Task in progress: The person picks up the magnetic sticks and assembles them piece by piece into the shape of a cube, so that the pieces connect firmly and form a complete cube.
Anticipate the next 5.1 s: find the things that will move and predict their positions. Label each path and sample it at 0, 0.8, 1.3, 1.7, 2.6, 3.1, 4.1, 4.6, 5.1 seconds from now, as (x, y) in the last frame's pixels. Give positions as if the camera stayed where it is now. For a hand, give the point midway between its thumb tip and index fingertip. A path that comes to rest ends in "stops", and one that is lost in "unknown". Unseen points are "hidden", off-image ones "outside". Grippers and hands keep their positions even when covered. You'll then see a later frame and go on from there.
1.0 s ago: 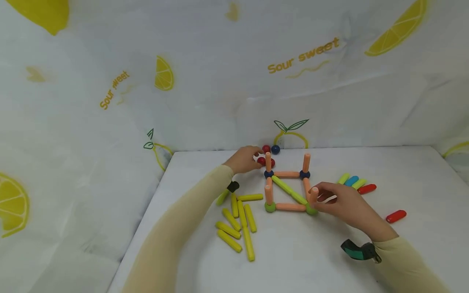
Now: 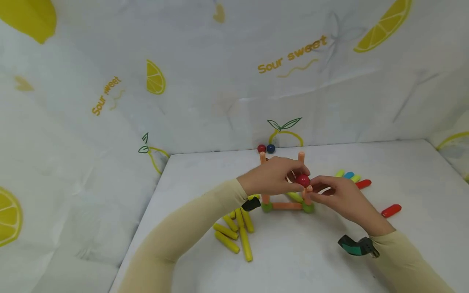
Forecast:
red magnetic ball: (267, 163) (267, 163) (267, 164) (241, 164) (263, 183) stops
long yellow magnetic stick: (246, 198) (246, 198) (246, 198) (246, 198) (246, 198) (246, 198) (262, 164) (290, 177) (286, 185)
left hand: (312, 185) (270, 141) (272, 165) (253, 166) (272, 185) (258, 185) (263, 170) (293, 182) (288, 186)

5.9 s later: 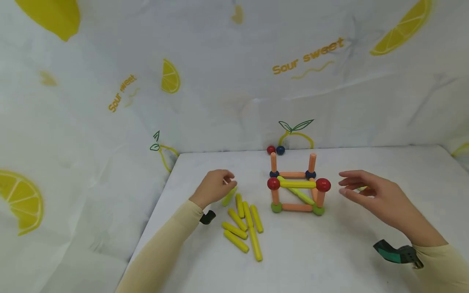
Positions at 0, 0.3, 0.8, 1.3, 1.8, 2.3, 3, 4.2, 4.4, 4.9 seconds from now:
long lime magnetic stick: (229, 196) (230, 195) (232, 194) (243, 202) (271, 226) (274, 225) (283, 216) (290, 195) stops
short lime magnetic stick: (368, 181) (368, 181) (362, 186) (358, 194) (303, 228) (302, 228) (301, 228) (308, 209) (308, 207) (307, 201)
left hand: (243, 181) (235, 194) (239, 196) (252, 205) (280, 228) (284, 227) (293, 218) (303, 198) (302, 196) (301, 194)
right hand: (348, 185) (388, 191) (375, 189) (365, 200) (309, 232) (306, 232) (307, 232) (323, 207) (320, 210) (319, 208)

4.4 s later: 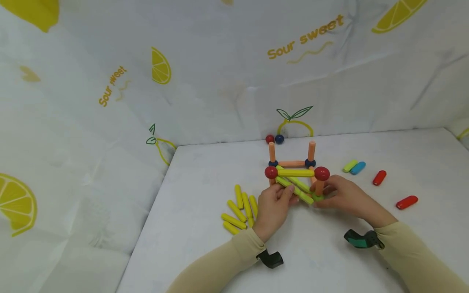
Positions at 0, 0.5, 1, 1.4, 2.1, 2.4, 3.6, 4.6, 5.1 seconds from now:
peach magnetic stick cube frame: (294, 177) (293, 178) (293, 179) (293, 179) (282, 175) (271, 175) stops
red magnetic ball: (322, 173) (322, 173) (322, 173) (321, 174) (270, 176) (251, 172) stops
red magnetic ball: (271, 173) (271, 173) (271, 173) (270, 175) (256, 145) (248, 141) stops
long yellow magnetic stick: (296, 173) (296, 173) (296, 173) (294, 174) (262, 160) (248, 156) (245, 152) stops
dark blue magnetic ball: (279, 139) (279, 139) (279, 139) (279, 139) (279, 139) (279, 139) (278, 140) (305, 160) (293, 169)
left hand: (301, 188) (300, 185) (277, 197) (277, 197) (261, 169) (254, 170) (258, 189) (257, 189) (251, 188)
right hand: (320, 201) (319, 199) (331, 181) (318, 165) (316, 189) (302, 193) (287, 139) (312, 160) (298, 171)

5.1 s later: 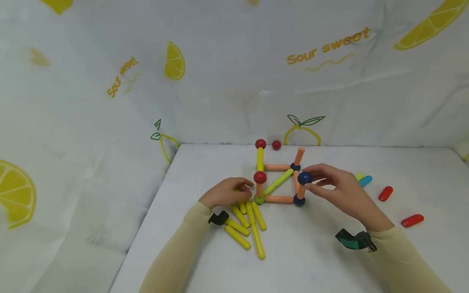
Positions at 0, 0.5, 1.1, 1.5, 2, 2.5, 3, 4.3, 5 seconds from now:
long yellow magnetic stick: (243, 207) (258, 191) (275, 172) (293, 173) (287, 175) (286, 177) stops
long yellow magnetic stick: (258, 242) (258, 242) (258, 242) (258, 242) (258, 242) (258, 242) (258, 242) (271, 227) (279, 220)
short red magnetic stick: (413, 221) (413, 221) (413, 221) (413, 221) (413, 221) (413, 221) (413, 221) (350, 217) (306, 222)
left hand: (257, 193) (238, 205) (274, 180) (293, 179) (288, 178) (287, 180) (278, 197) (272, 232) (281, 223)
right hand: (310, 181) (308, 180) (309, 180) (311, 180) (311, 180) (311, 180) (325, 179) (350, 221) (305, 225)

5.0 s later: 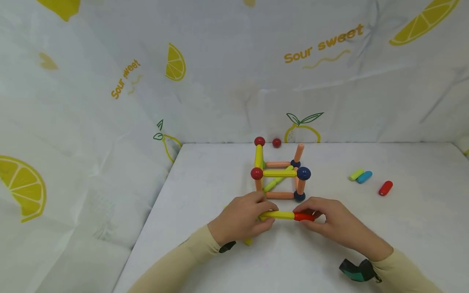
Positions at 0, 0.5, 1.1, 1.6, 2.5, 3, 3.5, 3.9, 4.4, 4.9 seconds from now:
peach magnetic stick cube frame: (279, 176) (279, 176) (279, 176) (279, 176) (278, 174) (277, 175) (278, 177) (289, 179) (283, 177) (281, 176)
red magnetic ball: (256, 173) (256, 173) (256, 173) (256, 173) (256, 173) (256, 173) (252, 173) (262, 163) (261, 148) (259, 145)
red magnetic ball: (259, 142) (259, 142) (259, 142) (259, 142) (259, 142) (259, 142) (259, 142) (290, 140) (302, 144) (301, 145)
long yellow magnetic stick: (259, 156) (259, 156) (259, 156) (259, 156) (259, 156) (259, 156) (256, 156) (277, 151) (281, 147) (280, 145)
long lime magnetic stick: hidden hidden hidden hidden hidden hidden (261, 157) (282, 156) (287, 155) (285, 154)
dark blue magnetic ball: (303, 173) (303, 173) (303, 173) (303, 173) (303, 173) (303, 173) (299, 177) (298, 190) (263, 182) (258, 180)
long yellow magnetic stick: (280, 173) (280, 173) (280, 173) (280, 173) (280, 173) (280, 173) (275, 175) (278, 176) (264, 163) (259, 158)
long yellow magnetic stick: (278, 215) (282, 205) (281, 196) (274, 185) (270, 181) (271, 182) (270, 183) (274, 183) hidden hidden
short red magnetic stick: (304, 216) (301, 215) (300, 207) (295, 200) (288, 190) (288, 190) (287, 193) (287, 199) hidden hidden
left hand: (280, 218) (292, 211) (293, 200) (288, 192) (282, 185) (271, 196) (260, 192) (265, 183) (263, 170) (254, 179)
right hand: (303, 220) (304, 219) (302, 212) (312, 196) (302, 193) (309, 185) (305, 166) (324, 183) (314, 202) (320, 181)

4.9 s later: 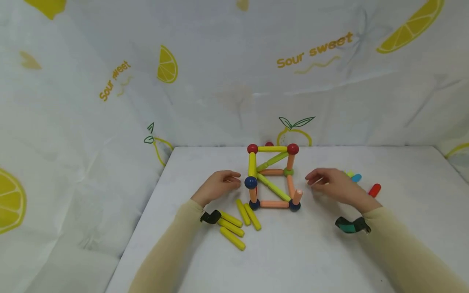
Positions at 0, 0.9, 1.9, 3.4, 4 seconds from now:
red magnetic ball: (269, 144) (278, 145) (301, 185) (298, 180) (299, 180)
long yellow magnetic stick: (243, 212) (242, 217) (232, 204) (278, 181) (276, 181)
left hand: (247, 182) (245, 216) (235, 208) (281, 182) (264, 220)
right hand: (312, 184) (283, 153) (307, 186) (304, 182) (346, 179)

